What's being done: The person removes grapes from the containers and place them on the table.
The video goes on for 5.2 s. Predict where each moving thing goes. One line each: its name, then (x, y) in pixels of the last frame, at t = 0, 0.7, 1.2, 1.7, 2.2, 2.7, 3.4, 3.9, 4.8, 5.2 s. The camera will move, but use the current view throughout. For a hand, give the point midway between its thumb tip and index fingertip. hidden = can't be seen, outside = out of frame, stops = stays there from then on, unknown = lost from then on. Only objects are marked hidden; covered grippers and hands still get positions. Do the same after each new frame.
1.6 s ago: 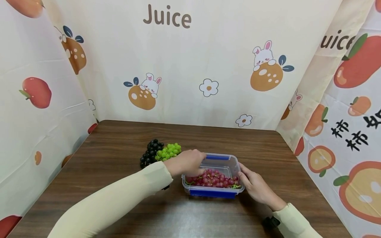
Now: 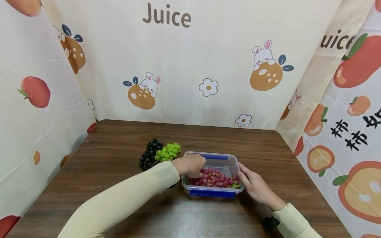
pinkish-red grape bunch: (204, 176) (205, 177) (205, 175) (207, 171) (207, 164) (202, 157) (190, 145) (178, 138) (152, 133) (138, 134)
left hand: (202, 175) (202, 177) (204, 171) (206, 168) (203, 163) (199, 156) (187, 144) (173, 140) (144, 135) (131, 135)

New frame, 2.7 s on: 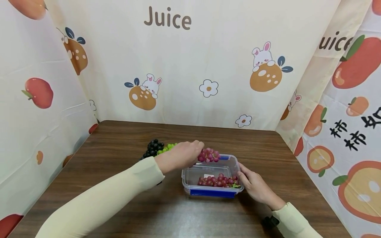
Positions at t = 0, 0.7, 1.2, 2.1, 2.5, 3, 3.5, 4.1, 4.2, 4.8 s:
pinkish-red grape bunch: (202, 157) (191, 144) (178, 138) (153, 133) (139, 134) (134, 141) (134, 150) (133, 152) stops
left hand: (199, 156) (187, 144) (173, 140) (145, 135) (132, 135) (128, 140) (129, 152) (128, 149) (129, 147) (138, 143)

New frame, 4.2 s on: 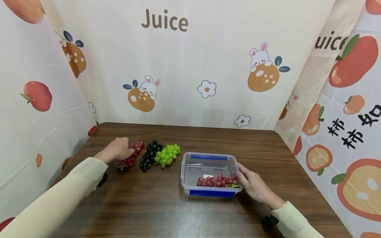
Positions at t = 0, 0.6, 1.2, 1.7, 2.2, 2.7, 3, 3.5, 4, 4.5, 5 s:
left hand: (128, 148) (137, 144) (148, 145) (158, 149) (169, 152) (184, 157) (193, 161) (203, 162) (210, 169) (215, 171) (218, 174)

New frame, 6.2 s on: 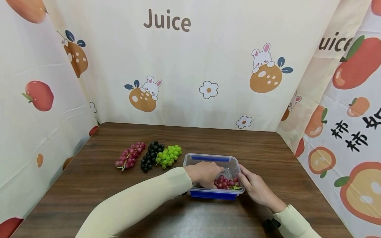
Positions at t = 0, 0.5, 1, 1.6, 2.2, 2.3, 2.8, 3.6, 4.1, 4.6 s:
red grape bunch with green stem: (219, 183) (219, 183) (216, 181) (216, 170) (213, 158) (212, 157) (205, 151) (185, 155) (175, 157) (165, 162)
left hand: (223, 183) (218, 187) (214, 184) (217, 173) (214, 159) (213, 158) (205, 153) (186, 156) (175, 158) (166, 161)

